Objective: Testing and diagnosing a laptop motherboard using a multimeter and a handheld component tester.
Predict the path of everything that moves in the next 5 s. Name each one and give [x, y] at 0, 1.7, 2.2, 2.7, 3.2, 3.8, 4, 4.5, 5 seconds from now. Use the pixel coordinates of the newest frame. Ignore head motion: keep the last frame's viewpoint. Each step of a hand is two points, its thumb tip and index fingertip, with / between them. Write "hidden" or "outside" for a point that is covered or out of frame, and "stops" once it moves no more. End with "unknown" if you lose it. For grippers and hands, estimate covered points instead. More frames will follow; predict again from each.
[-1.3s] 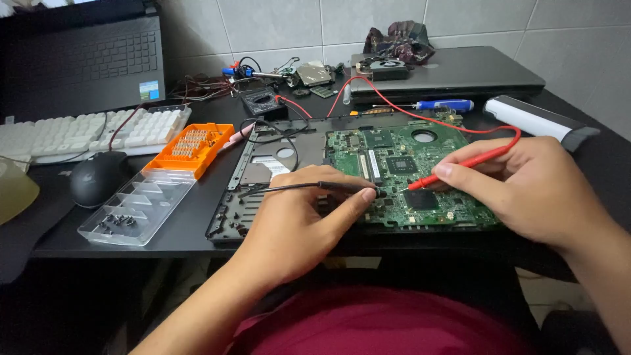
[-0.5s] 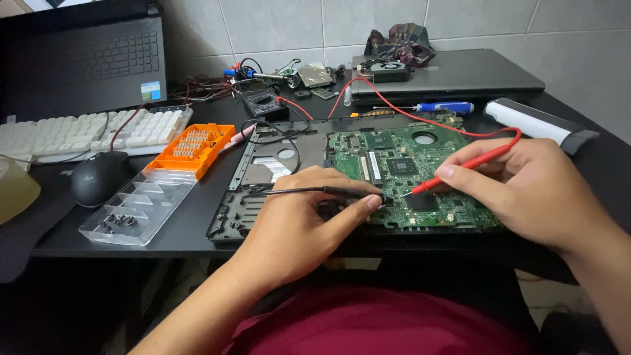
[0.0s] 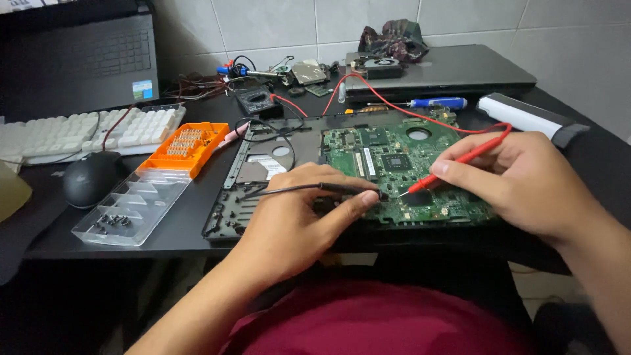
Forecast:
red multimeter probe: [452, 166] [443, 169] [443, 169] [443, 169] [443, 169] [552, 71] [536, 74] [453, 137] [437, 156]

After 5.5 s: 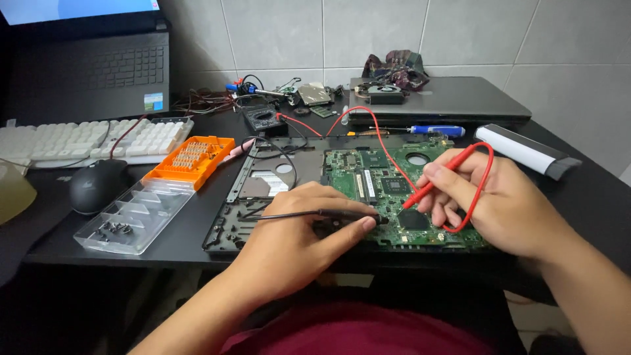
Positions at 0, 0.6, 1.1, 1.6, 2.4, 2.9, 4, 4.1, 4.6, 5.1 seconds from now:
red multimeter probe: [437, 177] [436, 180] [464, 185] [472, 183] [473, 185] [471, 178] [391, 121] [403, 106] [407, 103] [359, 174]
black multimeter probe: [349, 214] [350, 216] [351, 220] [350, 220] [348, 221] [346, 218] [319, 225] stops
small square CPU chip: [374, 159] [374, 159] [374, 159] [374, 159] [374, 159] [374, 159] [373, 152] [372, 136] [362, 136] [332, 57]
left hand: [372, 223]/[376, 219] [371, 225]/[375, 219] [372, 229]/[379, 221] [373, 230]/[379, 222] [372, 231]/[377, 224] [369, 228]/[374, 222] [325, 176]/[290, 254] [330, 129]/[313, 186] [368, 123]/[359, 126] [320, 50]/[321, 59]
right hand: [427, 167]/[420, 193] [426, 167]/[421, 196] [454, 184]/[441, 201] [462, 177]/[453, 204] [464, 179]/[450, 205] [460, 172]/[448, 195] [376, 143]/[401, 148] [380, 131]/[409, 137] [384, 134]/[408, 132] [453, 110]/[421, 93]

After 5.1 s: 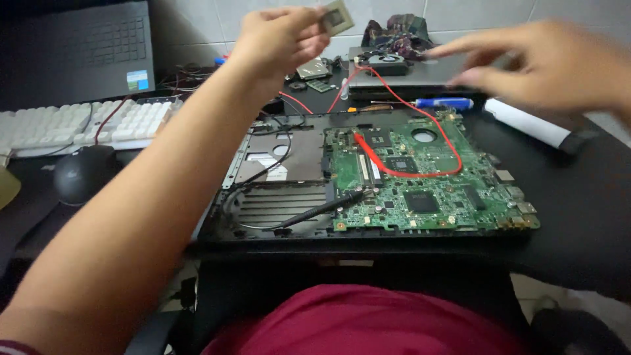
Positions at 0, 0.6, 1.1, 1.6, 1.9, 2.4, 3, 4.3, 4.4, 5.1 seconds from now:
small square CPU chip: [335, 18] [352, 50] [355, 35] [352, 48] [359, 54] [363, 71] [369, 92] [363, 83] stops
white cleaning brush: [532, 123] [524, 17] [422, 26] [440, 25] [444, 20] [444, 31] [452, 36] [451, 44] [446, 40] [445, 36]
left hand: [322, 10]/[322, 22] [343, 47]/[341, 58] [345, 41]/[348, 37] [349, 49]/[364, 39] [354, 56]/[365, 46] [357, 68]/[371, 53] [363, 89]/[373, 77] [357, 80]/[368, 74] stops
right hand: [469, 78]/[434, 59] [514, 17]/[504, 5] [387, 38]/[389, 17] [392, 46]/[399, 11] [393, 47]/[398, 16] [398, 57]/[395, 24] [402, 67]/[399, 40] [397, 66]/[387, 43] [395, 63]/[391, 38] [397, 61]/[389, 38]

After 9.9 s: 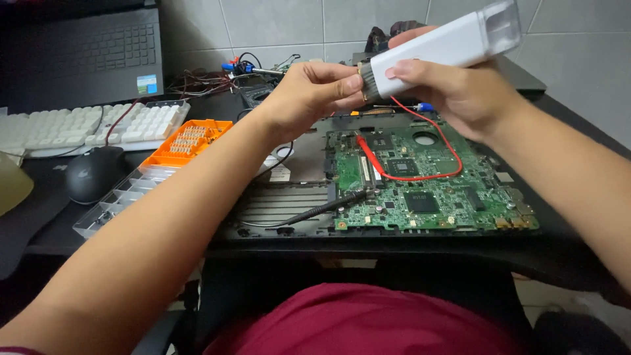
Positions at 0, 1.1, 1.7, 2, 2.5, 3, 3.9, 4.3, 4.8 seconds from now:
left hand: [360, 84]/[375, 78] [369, 84]/[371, 72] [371, 89]/[372, 76] [372, 87]/[373, 77] [375, 90]/[375, 79] [364, 82]/[367, 75] [358, 85]/[369, 74] [363, 92]/[373, 82] [359, 85]/[370, 75]
right hand: [396, 71]/[393, 49] [407, 58]/[395, 45] [406, 65]/[393, 49] [406, 63]/[392, 49] [407, 65]/[396, 50] [399, 68]/[393, 50] [393, 76]/[386, 56] stops

